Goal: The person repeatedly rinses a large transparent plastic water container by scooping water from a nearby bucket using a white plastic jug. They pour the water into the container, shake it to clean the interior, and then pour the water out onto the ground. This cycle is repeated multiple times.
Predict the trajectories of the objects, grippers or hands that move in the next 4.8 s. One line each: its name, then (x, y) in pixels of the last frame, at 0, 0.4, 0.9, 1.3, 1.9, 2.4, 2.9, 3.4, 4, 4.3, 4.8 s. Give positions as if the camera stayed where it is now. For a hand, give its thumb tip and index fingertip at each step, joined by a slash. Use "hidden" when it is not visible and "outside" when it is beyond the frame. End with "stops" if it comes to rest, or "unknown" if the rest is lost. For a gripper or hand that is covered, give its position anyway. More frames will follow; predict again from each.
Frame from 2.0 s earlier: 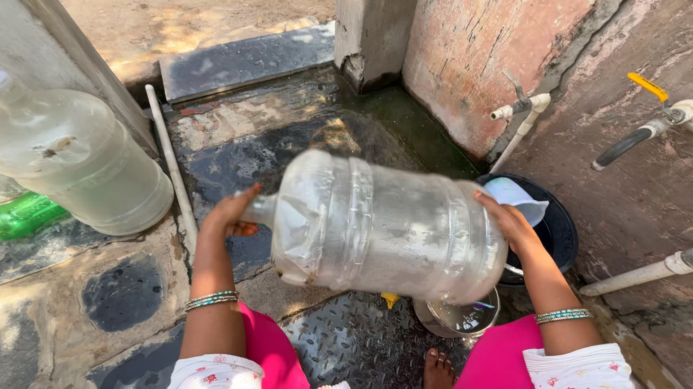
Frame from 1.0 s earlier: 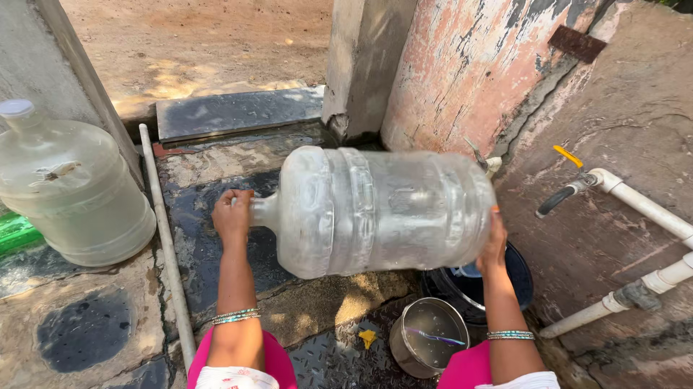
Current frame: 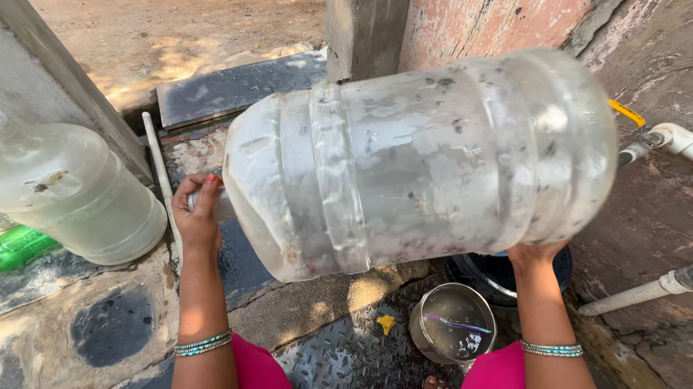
large clear uncapped plastic water container: (412, 168) (370, 248) (424, 168) (389, 179) (388, 148) (375, 197) (376, 169) (377, 171) (371, 161) (385, 161) (355, 254)
left hand: (215, 179)/(213, 182) (244, 203)/(232, 223) (188, 186)/(201, 187) (189, 171)/(224, 175) (133, 196)/(153, 172) (203, 191)/(220, 195) (192, 192)/(185, 176) (190, 185)/(206, 185) (195, 186)/(189, 177) (182, 180)/(178, 180) (227, 204)/(217, 238)
right hand: (563, 195)/(537, 167) (468, 208)/(476, 228) (545, 190)/(527, 170) (536, 186)/(514, 166) (564, 196)/(535, 170) (511, 191)/(490, 178) (533, 191)/(503, 176) (542, 191)/(512, 166) (521, 191)/(510, 178) (524, 188)/(506, 166) (452, 216)/(454, 232)

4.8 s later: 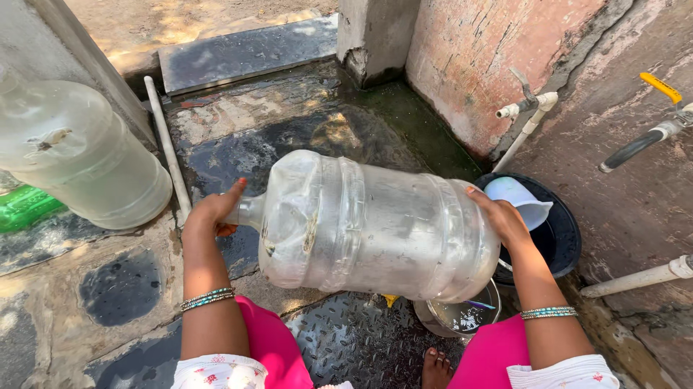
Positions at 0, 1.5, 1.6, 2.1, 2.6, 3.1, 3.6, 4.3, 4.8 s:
large clear uncapped plastic water container: (374, 229) (429, 121) (436, 146) (392, 211) (420, 103) (407, 137) (383, 164) (383, 150) (379, 150)
left hand: (245, 176)/(235, 211) (166, 180)/(172, 167) (171, 173)/(175, 173) (233, 181)/(244, 193) (191, 156)/(199, 147) (186, 142)/(224, 154) (216, 147)/(215, 141) (199, 144)/(217, 145) (194, 150)/(168, 117)
right hand: (475, 192)/(475, 209) (628, 183)/(588, 143) (616, 185)/(579, 147) (522, 172)/(507, 182) (620, 166)/(580, 135) (570, 158)/(543, 135) (509, 169)/(499, 166) (546, 156)/(520, 141) (522, 168)/(502, 159)

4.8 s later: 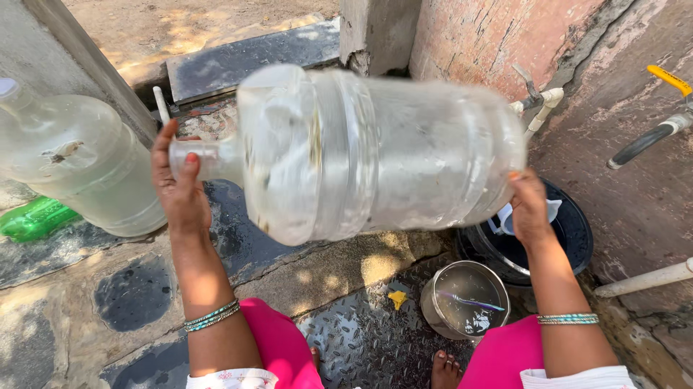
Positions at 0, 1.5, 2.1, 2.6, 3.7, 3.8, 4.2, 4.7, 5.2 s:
large clear uncapped plastic water container: (376, 155) (435, 136) (391, 212) (412, 146) (434, 145) (422, 143) (376, 229) (414, 116) (380, 185)
left hand: (195, 155)/(170, 123) (205, 160)/(213, 152) (256, 175)/(257, 200) (180, 152)/(186, 155) (214, 160)/(217, 153) (211, 159)/(213, 155) (255, 192)/(244, 212) (194, 159)/(194, 149) (219, 163)/(236, 183)
right hand: (517, 173)/(499, 164) (587, 163)/(557, 133) (492, 185)/(495, 199) (553, 168)/(526, 141) (544, 171)/(522, 148) (545, 173)/(523, 151) (470, 195)/(478, 212) (603, 182)/(556, 148) (526, 171)/(500, 164)

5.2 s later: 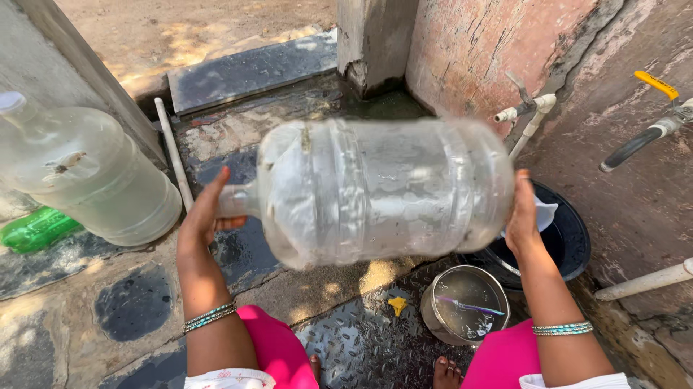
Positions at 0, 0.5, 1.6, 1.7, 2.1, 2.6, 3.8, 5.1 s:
large clear uncapped plastic water container: (381, 190) (392, 145) (384, 149) (393, 143) (378, 197) (401, 146) (417, 123) (425, 150)
left hand: (221, 171)/(238, 190) (212, 179)/(211, 167) (187, 176)/(188, 161) (176, 177)/(190, 160) (227, 181)/(240, 197) (212, 172)/(210, 157) (198, 162)/(203, 158) (188, 167)/(193, 154)
right hand: (527, 175)/(500, 168) (576, 187)/(544, 165) (553, 194)/(533, 163) (578, 194)/(548, 155) (514, 175)/(496, 169) (571, 194)/(559, 183) (590, 187)/(569, 155) (592, 195)/(554, 162)

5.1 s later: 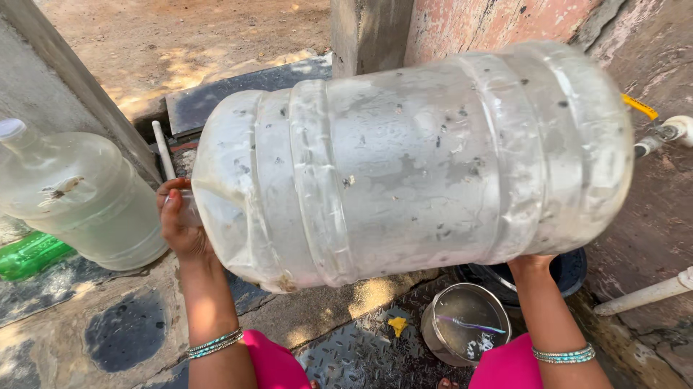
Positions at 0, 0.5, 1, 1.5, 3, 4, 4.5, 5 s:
large clear uncapped plastic water container: (407, 171) (360, 259) (390, 178) (369, 255) (388, 150) (388, 164) (386, 173) (377, 214)
left hand: (177, 195)/(181, 182) (225, 209)/(235, 235) (185, 201)/(190, 190) (240, 226)/(240, 253) (184, 212)/(187, 189) (217, 200)/(210, 185) (209, 195)/(216, 194) (235, 202)/(229, 205)
right hand: (563, 207)/(527, 177) (452, 216)/(451, 232) (540, 204)/(514, 177) (462, 210)/(462, 224) (563, 190)/(524, 162) (550, 193)/(526, 178) (547, 191)/(513, 173) (491, 194)/(485, 196)

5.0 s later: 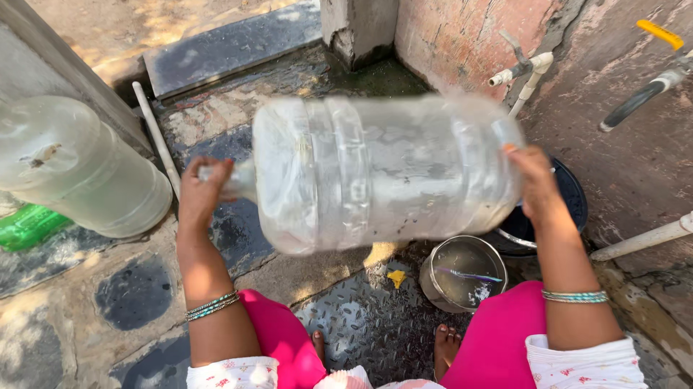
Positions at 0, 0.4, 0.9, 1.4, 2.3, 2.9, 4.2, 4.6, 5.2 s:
large clear uncapped plastic water container: (381, 173) (413, 122) (369, 219) (398, 121) (368, 149) (363, 134) (338, 216) (326, 225) (299, 92)
left hand: (227, 164)/(221, 168) (179, 157)/(190, 147) (233, 184)/(233, 203) (149, 159)/(145, 141) (202, 159)/(200, 154) (98, 187)/(101, 145) outside unknown
right hand: (508, 148)/(501, 151) (585, 142)/(552, 100) (467, 167)/(465, 186) (560, 156)/(536, 120) (506, 151)/(498, 140) (544, 152)/(502, 127) (338, 196)/(363, 170) (308, 189)/(332, 164) (530, 111)/(546, 70)

